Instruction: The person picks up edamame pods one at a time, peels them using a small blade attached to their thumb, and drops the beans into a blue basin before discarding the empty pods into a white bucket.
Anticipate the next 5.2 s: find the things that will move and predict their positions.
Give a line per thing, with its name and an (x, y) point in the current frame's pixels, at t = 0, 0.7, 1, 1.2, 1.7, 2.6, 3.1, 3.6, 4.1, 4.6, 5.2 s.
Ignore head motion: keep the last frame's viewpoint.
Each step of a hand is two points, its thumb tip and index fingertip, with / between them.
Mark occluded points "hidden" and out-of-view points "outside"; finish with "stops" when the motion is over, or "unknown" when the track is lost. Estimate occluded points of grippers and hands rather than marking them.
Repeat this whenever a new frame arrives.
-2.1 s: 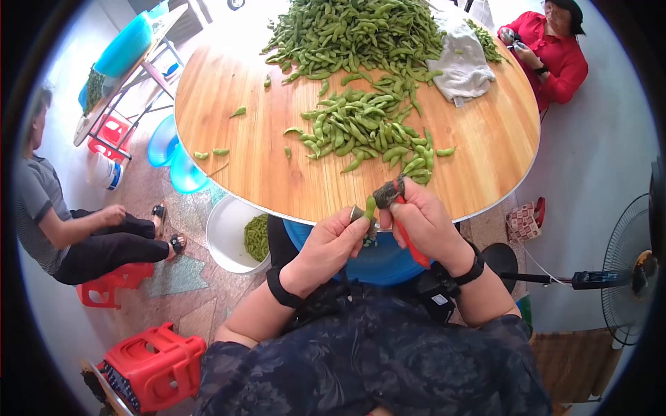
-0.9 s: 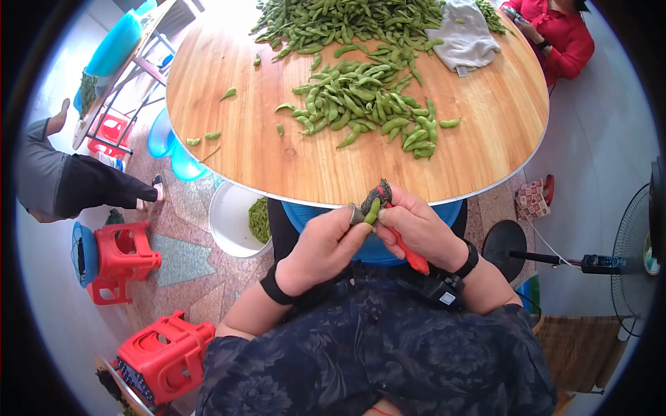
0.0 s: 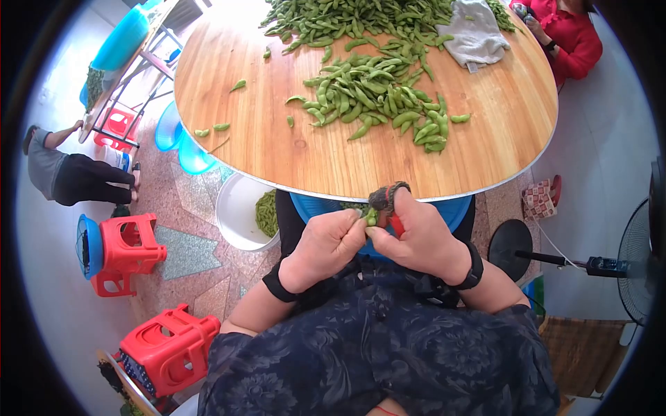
red-handled small knife: (396, 225) hidden hidden hidden hidden (432, 256) (424, 252) (409, 261) (389, 232) hidden hidden
green edamame pod: (371, 217) (317, 223) hidden hidden hidden hidden hidden hidden hidden hidden hidden
green edamame pod: (360, 131) (360, 131) (360, 131) hidden hidden (391, 208) (388, 216) (372, 216) (365, 239) (354, 239) hidden
left hand: (359, 220)/(353, 235) (315, 230)/(297, 241) (248, 228)/(242, 224) (272, 225)/(273, 219) (367, 209)/(367, 234) (383, 219)/(376, 225) (376, 218)/(382, 241) (361, 217)/(355, 240) (360, 237)/(348, 257) (348, 242)/(336, 258) (284, 218)/(290, 208)
right hand: (377, 226)/(390, 210) (393, 230)/(404, 226) (400, 210)/(406, 205) (369, 139)/(366, 133) (380, 217)/(368, 196) (410, 214)/(400, 214) (396, 214)/(386, 216) (380, 215)/(375, 222) (376, 237)/(389, 225) (382, 228)/(383, 219) (445, 137)/(448, 128)

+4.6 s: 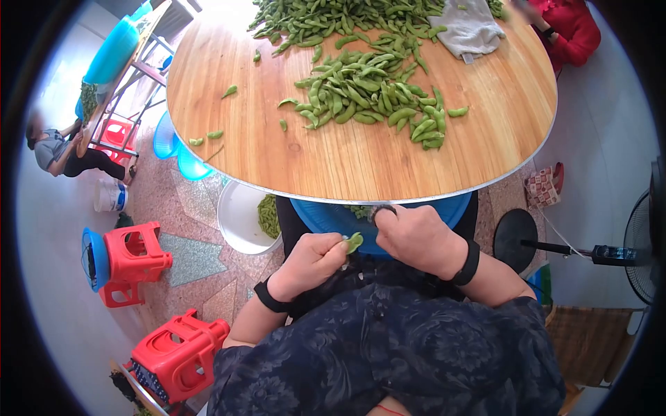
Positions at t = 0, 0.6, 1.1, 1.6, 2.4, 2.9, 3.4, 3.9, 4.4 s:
red-handled small knife: hidden hidden (437, 209) (430, 236) (406, 214) (418, 257) (401, 236) hidden hidden
green edamame pod: (432, 144) (432, 144) (388, 183) (380, 199) (384, 214) (385, 216) (374, 224) (374, 222) (381, 231)
left hand: (349, 246)/(337, 262) (282, 224)/(288, 214) (390, 195)/(401, 174) (379, 215)/(385, 209) (381, 225)/(367, 227) (382, 227)/(369, 231) (371, 232)/(370, 245) (368, 235)/(358, 242) (373, 240)/(363, 239)
right hand: (382, 230)/(383, 221) (442, 133)/(445, 124) (407, 186)/(405, 154) (410, 204)/(404, 200) (398, 220)/(397, 215) (393, 218)/(388, 220) (386, 231)/(396, 221) (398, 229)/(403, 222) (400, 228)/(408, 224)

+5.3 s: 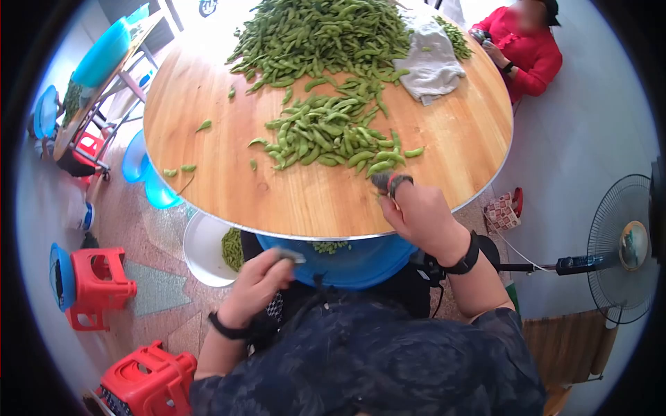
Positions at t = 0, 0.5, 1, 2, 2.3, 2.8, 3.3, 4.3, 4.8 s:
red-handled small knife: (395, 205) (387, 238) (366, 254) (370, 247) (412, 207) (415, 182) (380, 220) (384, 282) (373, 288)
green edamame pod: (362, 222) (346, 241) (347, 254) (336, 247) (217, 234) hidden hidden hidden hidden
green edamame pod: (382, 166) (382, 166) (382, 166) (382, 166) (382, 166) (394, 165) (317, 210) (345, 252) (341, 252)
left hand: (286, 262)/(298, 262) (339, 244)/(345, 261) (345, 264)/(334, 272) (332, 255)/(337, 261) (211, 259)/(200, 238) (293, 254)/(304, 246) (318, 222)/(332, 226) (344, 270)/(337, 275) (335, 264)/(322, 274)
right hand: (391, 202)/(385, 186) (376, 246)/(369, 229) (361, 259)/(359, 248) (355, 254)/(357, 241) (398, 204)/(400, 189) (397, 180)/(402, 158) (368, 222)/(367, 210) (357, 256)/(346, 255) (345, 250)/(340, 255)

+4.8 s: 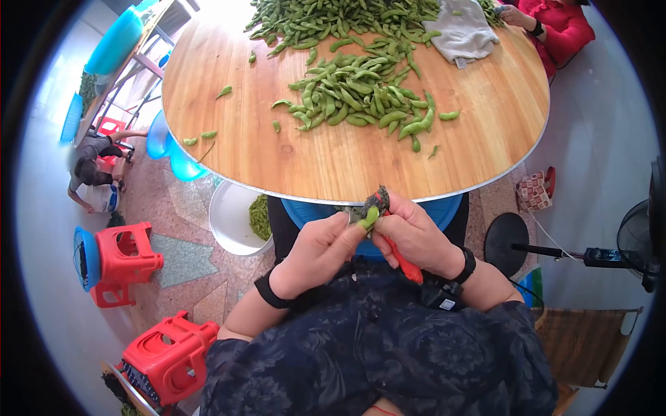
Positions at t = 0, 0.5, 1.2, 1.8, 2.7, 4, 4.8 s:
red-handled small knife: (403, 260) (386, 236) hidden hidden (461, 127) (391, 225) (383, 261)
green edamame pod: (369, 218) (363, 235) (362, 234) (379, 224) hidden hidden hidden
green edamame pod: (450, 115) (450, 115) (450, 115) (450, 115) (441, 118) (371, 224) (354, 220)
left hand: (362, 232)/(348, 242) (363, 246)/(358, 258) (356, 241)/(349, 251) (358, 215)/(367, 206) (283, 236)/(289, 221) (365, 237)/(351, 240) (351, 235)/(338, 236)
right hand: (374, 217)/(368, 223) (373, 240)/(387, 226) (381, 233)/(390, 226) (389, 231)/(404, 226) (448, 127)/(450, 109) (387, 228)/(387, 230) (358, 225)/(354, 229)

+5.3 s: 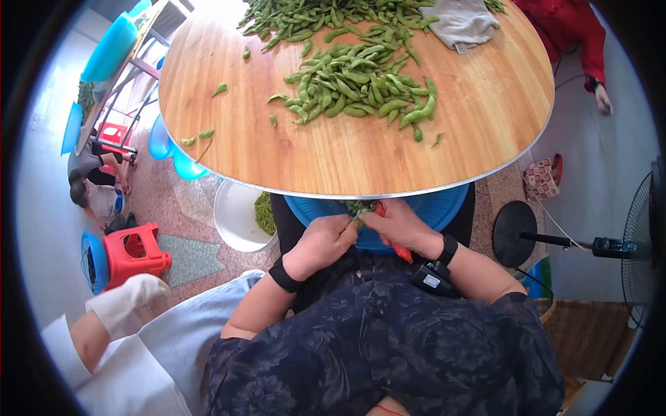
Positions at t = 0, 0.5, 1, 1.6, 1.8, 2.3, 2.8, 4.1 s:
red-handled small knife: (395, 241) (434, 205) (425, 138) (414, 187) (409, 207) (402, 210) hidden hidden
green edamame pod: (359, 215) (251, 210) hidden hidden hidden hidden hidden hidden
short green edamame pod: (417, 133) (417, 133) (416, 129) (384, 207) (381, 204) (380, 208) (379, 226) (339, 230)
left hand: (356, 222)/(345, 233) (271, 223)/(261, 226) (320, 228)/(319, 225) (375, 205)/(384, 225) (373, 210)/(380, 228) (376, 219)/(370, 229) (372, 224)/(375, 239) (333, 235)/(334, 249)
right hand: (364, 216)/(365, 214) (419, 210)/(415, 192) (422, 137)/(430, 119) (400, 219)/(393, 210) (396, 215)/(396, 203) (395, 217)/(395, 204) (388, 230)/(386, 218) (395, 225)/(400, 209)

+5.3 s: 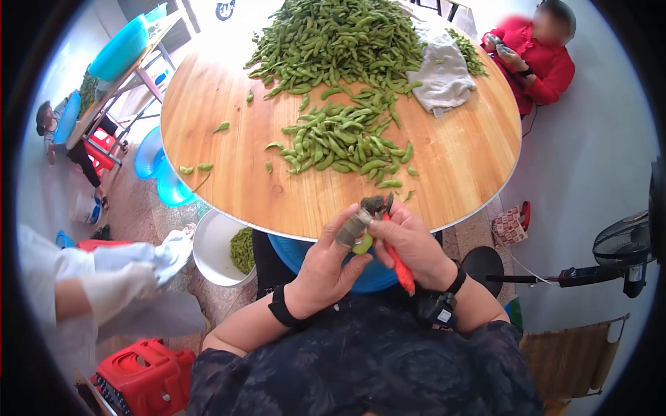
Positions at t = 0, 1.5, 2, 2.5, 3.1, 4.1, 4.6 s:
red-handled small knife: (398, 260) (380, 292) (366, 294) (375, 288) hidden (431, 211) hidden
green edamame pod: (363, 243) (342, 263) (337, 262) (340, 258) (339, 258) (267, 253) hidden
left hand: (367, 252)/(368, 222) (338, 275)/(333, 280) (339, 276)/(323, 276) (341, 260)/(343, 276) (340, 263)/(336, 275) (271, 266)/(269, 248) (294, 268)/(297, 254)
right hand: (371, 219)/(367, 208) (356, 264)/(346, 266) (346, 264)/(341, 264) (353, 256)/(348, 263) (360, 243)/(358, 229) (417, 214)/(420, 203) (408, 160)/(410, 144)

